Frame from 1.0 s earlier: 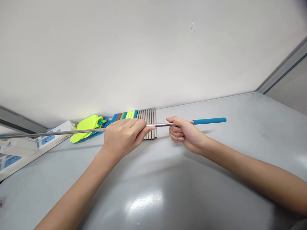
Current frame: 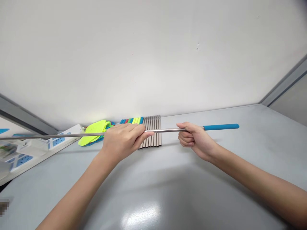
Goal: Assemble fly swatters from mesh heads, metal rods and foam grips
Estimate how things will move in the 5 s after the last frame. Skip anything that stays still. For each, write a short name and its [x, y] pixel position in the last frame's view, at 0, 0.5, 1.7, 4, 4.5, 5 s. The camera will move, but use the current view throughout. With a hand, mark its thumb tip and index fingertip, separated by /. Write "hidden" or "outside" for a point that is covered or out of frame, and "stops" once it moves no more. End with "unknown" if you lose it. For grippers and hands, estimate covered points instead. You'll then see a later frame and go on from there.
blue fly swatter with metal rod and blue grip: [101, 134] [99, 133] [99, 129] [99, 128] [108, 128] [111, 131]
left hand: [147, 132]/[135, 138] [141, 132]/[130, 138] [129, 128]/[119, 135] [130, 123]/[121, 132] [133, 125]/[123, 133] [140, 127]/[130, 134]

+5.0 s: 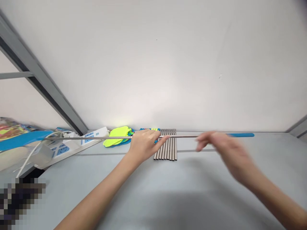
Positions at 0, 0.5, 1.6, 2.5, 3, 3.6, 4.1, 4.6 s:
blue fly swatter with metal rod and blue grip: [141, 137] [162, 146] [207, 154] [208, 160] [208, 161] [209, 161] [211, 162] [213, 164]
left hand: [166, 138]/[155, 142] [181, 149]/[172, 151] [173, 158]/[169, 160] unknown
right hand: [206, 139]/[196, 139] [193, 140]/[194, 154] [203, 152]/[193, 152] [190, 154]/[183, 162] [191, 154]/[184, 162] [191, 153]/[184, 161] [190, 153]/[184, 164] [191, 156]/[187, 171]

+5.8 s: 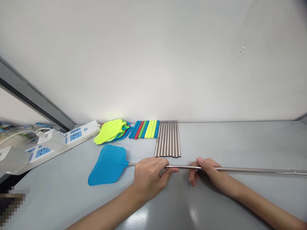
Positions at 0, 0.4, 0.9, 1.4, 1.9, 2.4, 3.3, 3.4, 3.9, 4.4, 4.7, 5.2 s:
blue fly swatter with metal rod and blue grip: [230, 169] [232, 170] [233, 167] [236, 167] [236, 168] [235, 167] [244, 173] [246, 174] [249, 174] [245, 172] [244, 178] [247, 177]
left hand: [175, 168]/[165, 170] [175, 169]/[174, 165] [176, 170]/[173, 169] [176, 170]/[174, 168] [168, 159]/[165, 159] [169, 164]/[167, 166] [176, 172]/[176, 174] [177, 173]/[177, 175] [181, 176]/[180, 177] [177, 173]/[182, 165] [170, 159]/[169, 155] [166, 161]/[168, 162]
right hand: [197, 158]/[191, 183] [197, 158]/[192, 185] [197, 157]/[192, 180] [198, 157]/[193, 178] [201, 155]/[196, 174] [201, 155]/[195, 178] [201, 159]/[194, 187] [200, 160]/[193, 188] [198, 163]/[192, 188] [197, 160]/[193, 182] [197, 158]/[193, 178] [198, 159]/[193, 179]

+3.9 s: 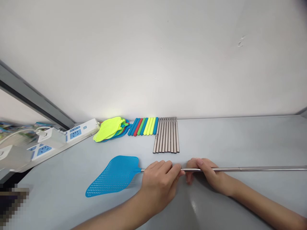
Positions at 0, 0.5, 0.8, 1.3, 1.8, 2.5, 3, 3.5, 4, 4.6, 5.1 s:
blue fly swatter with metal rod and blue grip: [242, 169] [239, 166] [237, 172] [241, 171] [245, 173] [250, 180] [248, 176] [247, 176] [246, 175] [245, 178] [242, 173]
left hand: [179, 172]/[178, 172] [175, 169]/[180, 161] [169, 156]/[167, 151] [164, 157]/[166, 158] [167, 165]/[171, 169] [174, 172]/[178, 176] [177, 170]/[178, 173] [179, 171]/[180, 172] [179, 171]/[180, 172] [177, 167]/[179, 173] [171, 167]/[160, 172]
right hand: [195, 159]/[190, 182] [194, 156]/[191, 176] [194, 154]/[190, 173] [195, 155]/[190, 174] [200, 156]/[192, 182] [195, 163]/[190, 187] [192, 162]/[192, 182] [191, 162]/[198, 183] [191, 162]/[197, 183] [190, 162]/[196, 182] [191, 160]/[199, 180]

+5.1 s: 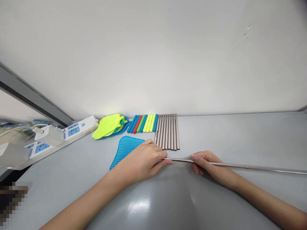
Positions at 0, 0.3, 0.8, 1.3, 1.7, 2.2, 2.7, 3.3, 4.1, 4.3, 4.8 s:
blue fly swatter with metal rod and blue grip: [245, 167] [245, 165] [250, 163] [248, 165] [248, 164] [247, 167] [244, 167] [242, 160] [240, 157] [239, 155] [240, 154]
left hand: [171, 162]/[160, 168] [169, 160]/[157, 166] [172, 164]/[163, 171] [170, 162]/[163, 168] [171, 161]/[166, 165] [169, 158]/[165, 163] [158, 151]/[153, 147] [156, 148]/[154, 151] [157, 149]/[153, 152] [161, 147]/[155, 152] [160, 164]/[157, 171]
right hand: [191, 155]/[199, 175] [193, 154]/[200, 174] [193, 154]/[197, 175] [192, 154]/[196, 175] [191, 154]/[196, 175] [191, 156]/[195, 176] [190, 162]/[195, 180] [190, 161]/[196, 178] [191, 157]/[196, 176] [192, 154]/[196, 175] [195, 150]/[198, 171]

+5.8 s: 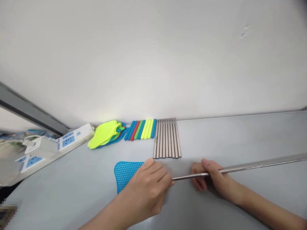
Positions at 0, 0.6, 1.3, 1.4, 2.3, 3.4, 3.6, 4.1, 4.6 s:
blue fly swatter with metal rod and blue grip: [257, 166] [264, 169] [261, 168] [262, 168] [259, 168] [259, 170] stops
left hand: [169, 182]/[164, 191] [175, 183]/[172, 191] stops
right hand: [202, 158]/[207, 191] [198, 163]/[199, 191] [193, 165]/[200, 189] [193, 164]/[200, 189] [193, 165]/[200, 189] [192, 165]/[199, 188] [192, 166]/[200, 189] [192, 165]/[204, 186] [191, 166]/[203, 186]

